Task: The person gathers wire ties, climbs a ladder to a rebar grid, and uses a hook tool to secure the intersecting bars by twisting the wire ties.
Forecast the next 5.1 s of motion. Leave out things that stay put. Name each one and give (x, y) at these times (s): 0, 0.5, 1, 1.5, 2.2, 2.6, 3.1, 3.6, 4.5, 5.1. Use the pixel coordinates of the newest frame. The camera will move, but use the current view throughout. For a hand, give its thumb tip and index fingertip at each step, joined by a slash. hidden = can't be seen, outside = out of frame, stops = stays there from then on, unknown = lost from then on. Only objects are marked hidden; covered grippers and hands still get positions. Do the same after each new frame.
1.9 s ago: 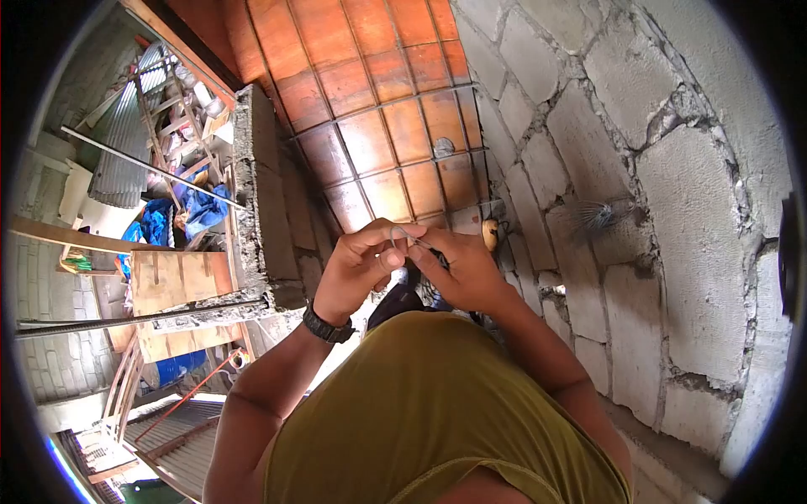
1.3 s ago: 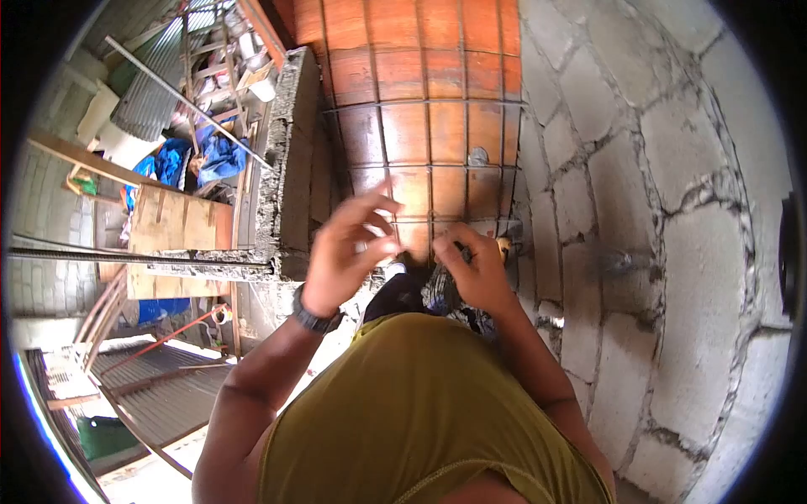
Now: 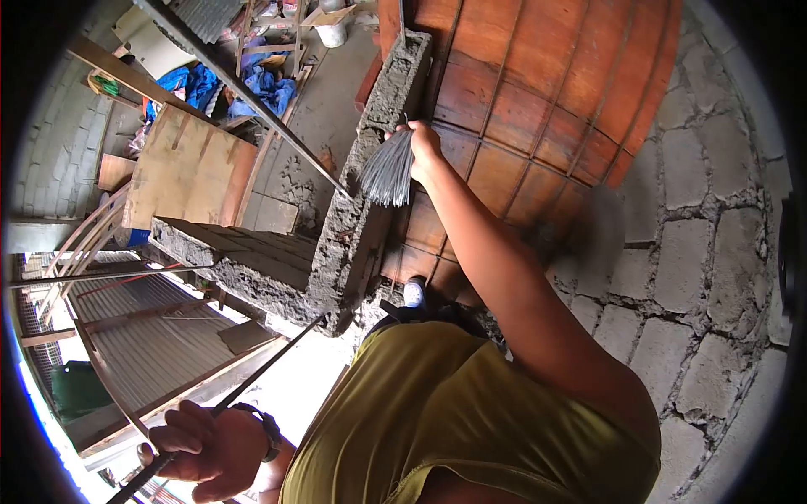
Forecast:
bundle of gray wire ties: (392, 165) (379, 133) (407, 131) (420, 130) (391, 213) (391, 216) stops
left hand: (189, 492)/(146, 445) (185, 474)/(150, 431) (182, 476)/(157, 448) (212, 470)/(222, 452) (188, 483)/(158, 444) (203, 499)/(131, 434) (177, 481)/(137, 442) (163, 463)/(176, 450) (110, 416)/(122, 416) (443, 313)/(441, 310)
right hand: (410, 122)/(400, 128) (397, 86)/(384, 96) (435, 87)/(423, 92) (444, 87)/(433, 91) (354, 180)/(360, 179) (363, 203)/(369, 200) (517, 276)/(521, 269) (497, 357)/(497, 352) (488, 395)/(486, 394) (456, 365)/(457, 363)

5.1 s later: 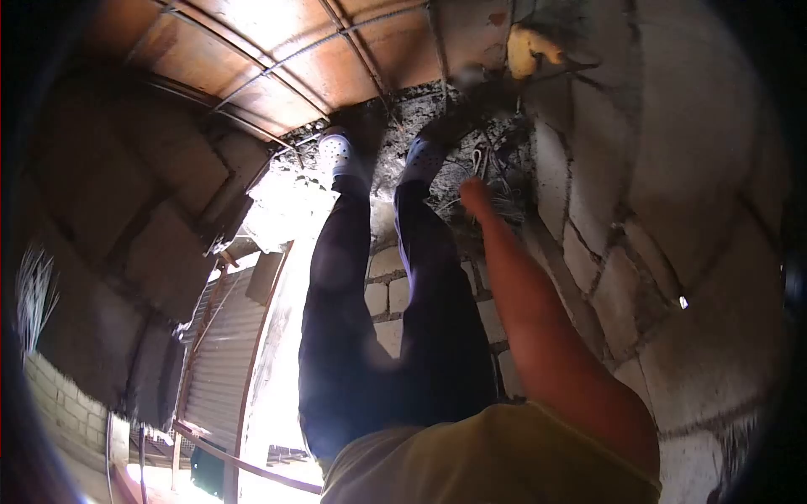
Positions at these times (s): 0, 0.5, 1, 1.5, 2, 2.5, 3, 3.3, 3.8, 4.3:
metal rebar hook tool: (479, 165) (480, 150) (489, 159) (543, 155) (529, 137) (506, 110) (464, 68) (513, 66) (549, 135) (600, 176)
left hand: (346, 154)/(340, 149) (356, 156)/(349, 149) (338, 173)/(324, 164) unknown
right hand: (458, 194)/(460, 187) (466, 158)/(481, 147) (472, 168)/(483, 166) (529, 224)/(532, 211) (445, 430)/(471, 397) outside/(398, 477) (342, 275)/(413, 243) (401, 217)/(464, 191) (486, 294)/(522, 269) (397, 379)/(450, 335)

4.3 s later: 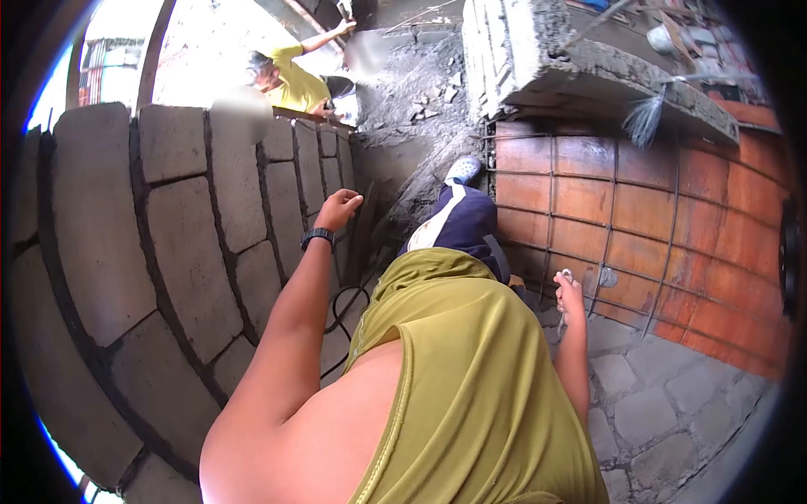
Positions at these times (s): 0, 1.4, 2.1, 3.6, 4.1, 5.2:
metal rebar hook tool: (564, 300) (612, 325) (695, 315) (704, 248) (703, 251) (698, 243)
single thin wire tie: hidden hidden (647, 116) (702, 231) (690, 241) (683, 237)
left hand: (360, 198)/(357, 197) (660, 101)/(658, 94) (662, 94)/(658, 92) (709, 228)/(704, 230) (692, 231)/(675, 242) (678, 240)/(670, 242)
right hand: (560, 274)/(557, 280) (637, 328)/(623, 320) (713, 323)/(704, 312) (703, 251)/(692, 252) (701, 248)/(695, 239) (698, 243)/(687, 246)

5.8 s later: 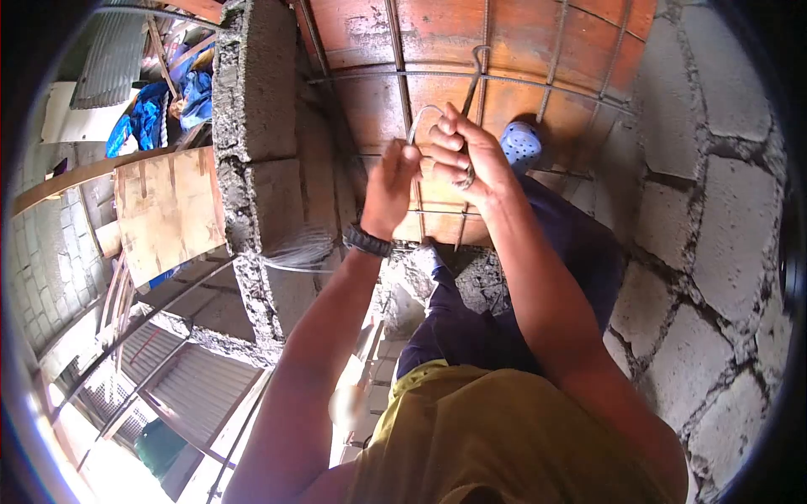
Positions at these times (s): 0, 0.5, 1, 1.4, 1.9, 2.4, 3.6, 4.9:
metal rebar hook tool: (468, 101) (447, 122) (426, 93) (418, 100) (412, 96) (415, 102) (431, 96) (428, 104)
single thin wire tie: (422, 113) (394, 70) (399, 69) (400, 70) (403, 79) (409, 81) (409, 77) (403, 73)
left hand: (415, 151)/(416, 160) (378, 73)/(386, 79) (387, 69)/(390, 80) (383, 65)/(389, 77) (403, 86)/(402, 97) (406, 89)/(414, 88) (407, 84)/(407, 88) (413, 94)/(402, 98)
right hand: (455, 107)/(455, 131) (448, 128)/(447, 136) (434, 104)/(438, 105) (424, 107)/(428, 120) (423, 107)/(417, 111) (411, 111)/(421, 121) (434, 105)/(438, 106) (431, 112)/(431, 124)

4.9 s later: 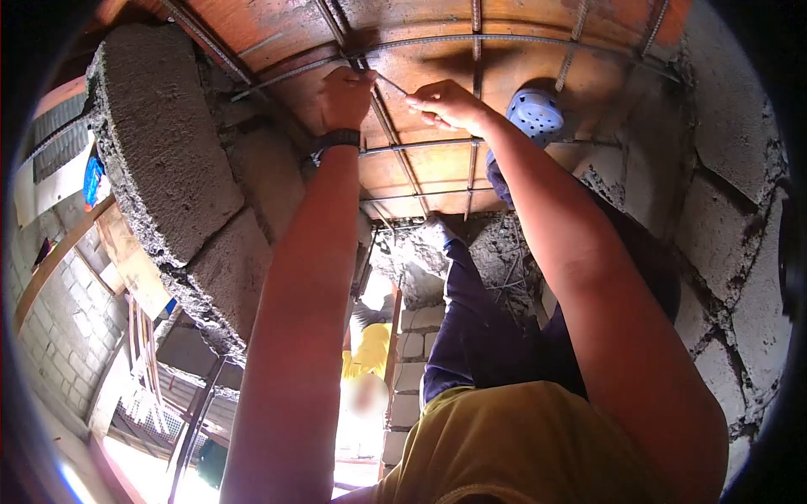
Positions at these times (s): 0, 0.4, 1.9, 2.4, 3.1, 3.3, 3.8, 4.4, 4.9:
metal rebar hook tool: (400, 89) (417, 133) (475, 357) (384, 499) (427, 501) (465, 501) outside (410, 492) outside
single thin wire tie: hidden hidden (217, 439) (380, 488) (404, 486) (400, 473) outside (398, 486) outside
left hand: (375, 75)/(361, 84) (380, 166)/(366, 160) (208, 446)/(208, 440) (390, 482)/(392, 477) (414, 472)/(410, 475) (326, 449)/(337, 455) (398, 483)/(430, 478) (409, 485)/(420, 482) outside
right hand: (406, 101)/(410, 115) (422, 134)/(440, 139) (489, 373)/(488, 361) outside/(397, 487) outside/(423, 490) (443, 503)/(454, 480) outside (410, 496)/(430, 478) (465, 503)/outside

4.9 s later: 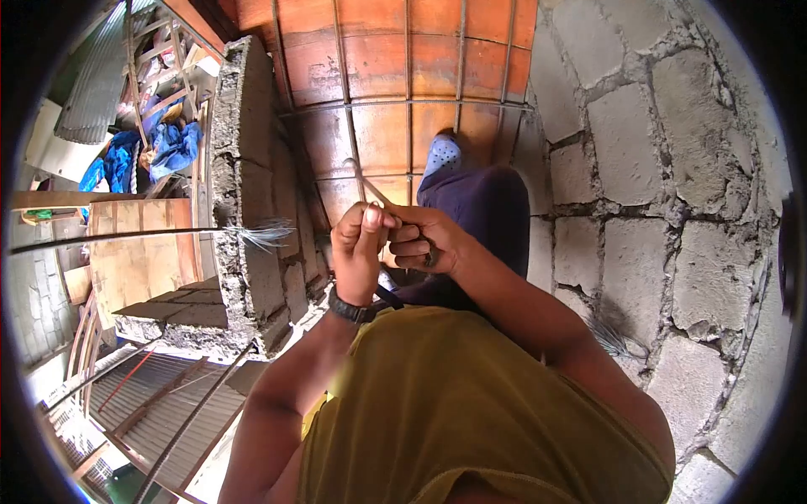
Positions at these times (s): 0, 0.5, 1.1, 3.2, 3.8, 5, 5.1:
metal rebar hook tool: (381, 199) (453, 119) (457, 111) (419, 116) (407, 129) (427, 107) (416, 116)
single thin wire tie: (377, 207) (430, 144) (393, 98) (410, 105) (414, 101) stops
left hand: (375, 210)/(387, 222) (426, 156)/(428, 158) (395, 110)/(399, 111) (411, 117)/(417, 118) (420, 105)/(417, 113) (398, 119)/(391, 129) (395, 110)/(392, 124)
right hand: (395, 199)/(404, 216) (461, 126)/(461, 139) (456, 120)/(453, 123) (418, 124)/(422, 128) (397, 137)/(401, 146) (429, 119)/(426, 121) (419, 139)/(420, 135)

